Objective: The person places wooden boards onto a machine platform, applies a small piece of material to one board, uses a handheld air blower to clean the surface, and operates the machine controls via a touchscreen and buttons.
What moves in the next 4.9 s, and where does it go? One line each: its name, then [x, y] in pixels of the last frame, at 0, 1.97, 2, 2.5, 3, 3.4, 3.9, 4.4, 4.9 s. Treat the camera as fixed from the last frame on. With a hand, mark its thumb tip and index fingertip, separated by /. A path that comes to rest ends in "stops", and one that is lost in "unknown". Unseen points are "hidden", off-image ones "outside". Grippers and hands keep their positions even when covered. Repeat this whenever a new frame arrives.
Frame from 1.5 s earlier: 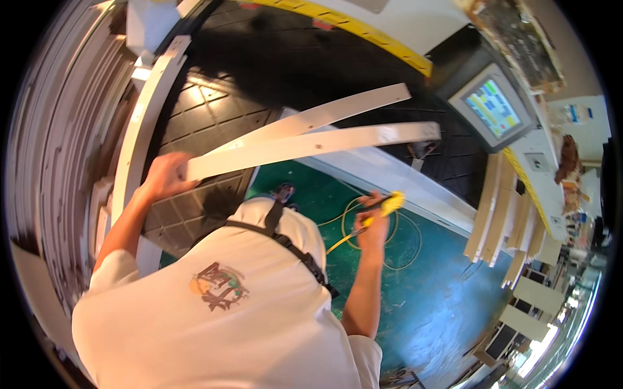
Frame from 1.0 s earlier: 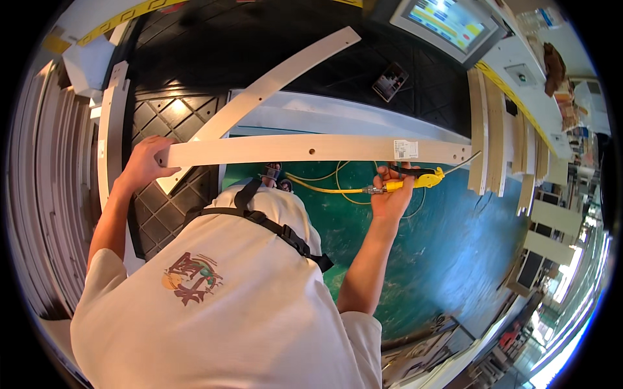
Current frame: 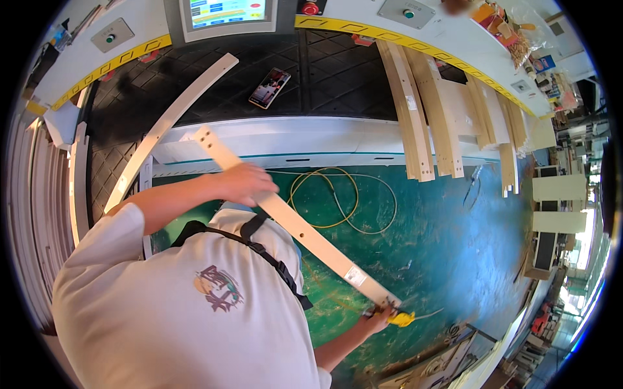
yellow air blow gun with hose: [398, 318] [450, 243] [458, 247] [446, 252] [455, 264] [464, 270] [468, 281] [433, 265] [408, 223]
long wooden board with four-hole ends: [303, 232] [440, 147] [446, 145] [432, 142] [446, 139] [457, 152] [445, 165] [421, 158] [396, 118]
left hand: [252, 205]/[274, 190] [421, 138]/[434, 138] [424, 140]/[436, 140] [416, 146]/[427, 141] [434, 146]/[448, 141] [440, 156]/[454, 152] [441, 180]/[450, 171] [403, 166]/[417, 161] [374, 115]/[390, 110]
right hand: [392, 303]/[394, 302] [443, 244]/[438, 244] [445, 244]/[440, 244] [434, 251]/[428, 253] [441, 263]/[441, 262] [452, 263]/[448, 263] [454, 278]/[453, 277] [423, 267]/[421, 265] [397, 221]/[393, 224]

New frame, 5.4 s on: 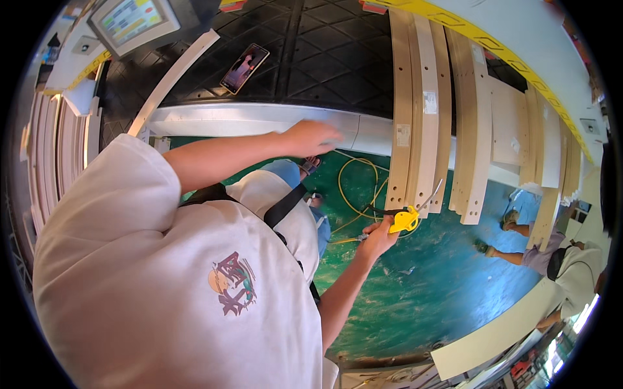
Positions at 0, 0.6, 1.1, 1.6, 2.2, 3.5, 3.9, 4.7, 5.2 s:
yellow air blow gun with hose: [404, 221] [340, 250] [286, 206] [135, 190] [116, 218] [113, 207] [122, 170] [128, 168] [112, 214]
long wooden board with label: [165, 85] [165, 85] [165, 85] [144, 124] [126, 157] [130, 158] [127, 157] [129, 159] [126, 153]
left hand: [331, 148]/[337, 140] [201, 188]/[201, 181] [153, 178]/[151, 174] [130, 177]/[117, 165] [120, 203]/[130, 208] [123, 204]/[133, 206] [122, 204]/[131, 206] [126, 212]/[133, 206] [121, 205]/[130, 209]
right hand: [391, 213]/[391, 212] [322, 247]/[322, 248] [288, 222]/[280, 208] [136, 196]/[142, 199] [113, 219]/[125, 216] [109, 211]/[121, 212] [117, 172]/[132, 175] [122, 170]/[137, 173] [109, 217]/[122, 218]

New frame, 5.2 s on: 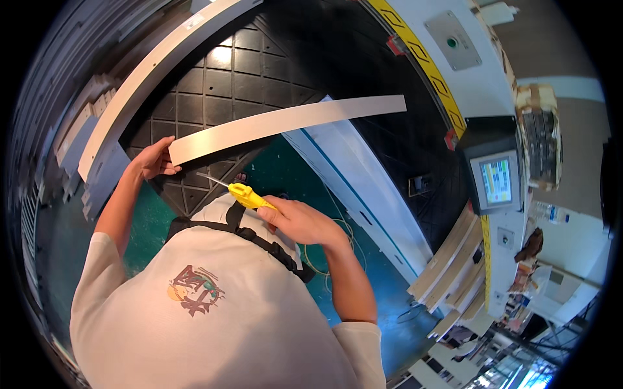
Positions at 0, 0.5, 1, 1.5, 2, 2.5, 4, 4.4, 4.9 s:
yellow air blow gun with hose: [247, 196] [258, 196] [370, 172] [292, 211] [337, 286] [336, 347] [352, 363] [349, 364] [347, 364]
long wooden board with label: [289, 119] [293, 132] [292, 135] [289, 136] [315, 139] [350, 264] [391, 295] [389, 297] [390, 300]
left hand: [173, 135]/[181, 151] [179, 170]/[186, 145] [194, 169]/[194, 142] [261, 154]/[268, 130] [291, 148]/[315, 131] [356, 261]/[370, 274] [403, 302]/[404, 304] stops
right hand: [260, 207]/[268, 216] [272, 210]/[275, 211] [371, 184]/[369, 198] [286, 231]/[291, 226] [323, 285]/[326, 280] [336, 340]/[341, 337] [351, 353]/[345, 352] stops

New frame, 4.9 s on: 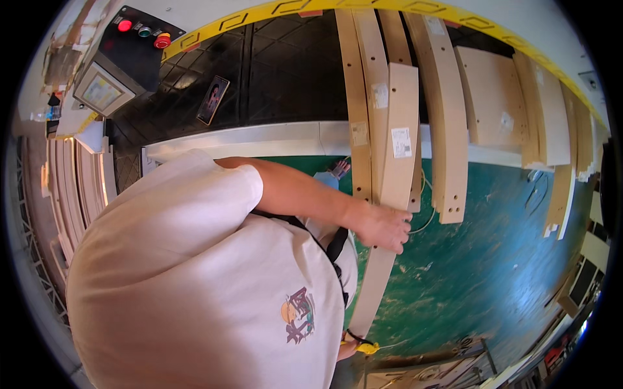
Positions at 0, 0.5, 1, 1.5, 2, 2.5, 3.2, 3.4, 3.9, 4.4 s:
yellow air blow gun with hose: [367, 347] [365, 348] [366, 345] [367, 340] [368, 335] [383, 337] [425, 360] [450, 356] [520, 332] [558, 268]
long wooden board with label: [387, 233] [381, 228] [384, 224] [388, 216] [383, 220] [409, 250] [498, 296] [531, 276] [577, 211] [592, 193]
left hand: [382, 240]/[390, 244] [373, 234]/[384, 241] [378, 229]/[391, 235] [383, 203]/[395, 207] [380, 196]/[394, 203] [411, 231]/[421, 234] [485, 286]/[494, 288] [523, 272]/[524, 272] [565, 215]/[565, 215] [563, 175]/[573, 178]

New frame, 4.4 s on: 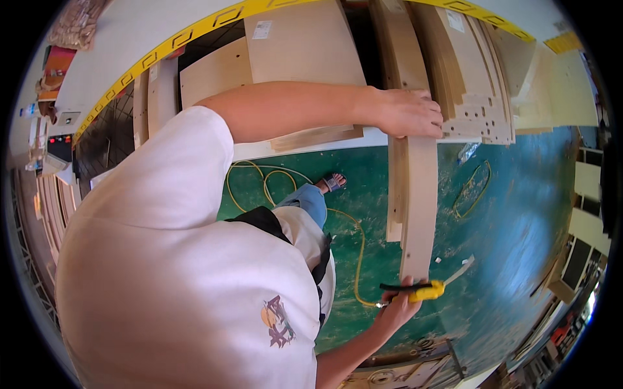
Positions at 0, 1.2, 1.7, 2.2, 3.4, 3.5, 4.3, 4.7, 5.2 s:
yellow air blow gun with hose: [426, 291] [325, 308] [250, 284] [165, 263] [89, 210] [89, 211] [82, 180] [85, 189] [87, 213]
long wooden board with label: [421, 151] [355, 163] [355, 163] hidden hidden hidden hidden hidden hidden
long wooden board with label: hidden hidden [79, 261] [79, 261] [71, 245] [71, 246] [73, 232] [79, 229] [74, 224]
left hand: [400, 137]/[433, 136] [245, 248]/[248, 229] [215, 267]/[216, 263] [168, 285]/[169, 283] [94, 239]/[89, 239] [93, 239]/[88, 239] [103, 238]/[98, 235] [111, 259]/[105, 255] [108, 249]/[102, 246]
right hand: [412, 275]/[418, 271] [311, 310]/[312, 309] [253, 292]/[249, 289] [168, 269]/[171, 270] [87, 210]/[94, 214] [86, 211]/[93, 215] [81, 185]/[85, 179] [82, 190]/[85, 185] [83, 214]/[88, 209]

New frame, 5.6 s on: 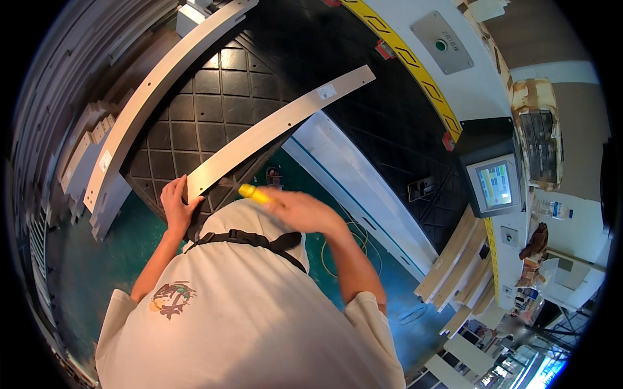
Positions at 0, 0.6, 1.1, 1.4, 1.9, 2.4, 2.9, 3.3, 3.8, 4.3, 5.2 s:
yellow air blow gun with hose: [254, 194] [241, 206] [249, 205] [231, 228] [304, 144] [338, 110] [364, 76] [359, 81] [366, 80] [242, 205] [249, 196]
long wooden board with label: [273, 126] [273, 127] [268, 131] [252, 133] [223, 142] [221, 142] [222, 139] [225, 139] [211, 147] [193, 156] [195, 135]
left hand: [199, 198]/[185, 176] [203, 194]/[185, 172] [207, 189]/[194, 172] [188, 188]/[198, 190] [181, 187]/[195, 196] [181, 186]/[196, 194] [180, 186]/[195, 195] [180, 187]/[194, 195] [179, 185]/[196, 194] [175, 180]/[198, 191] [166, 175]/[182, 176]
right hand: [267, 204]/[260, 186] [250, 221]/[240, 204] [257, 222]/[250, 202] [246, 236]/[234, 216] [313, 146]/[312, 135] [339, 115]/[337, 108] [372, 78]/[367, 78] [366, 81]/[362, 82] [369, 85]/[364, 86] [253, 206]/[246, 194] [254, 212]/[250, 203]

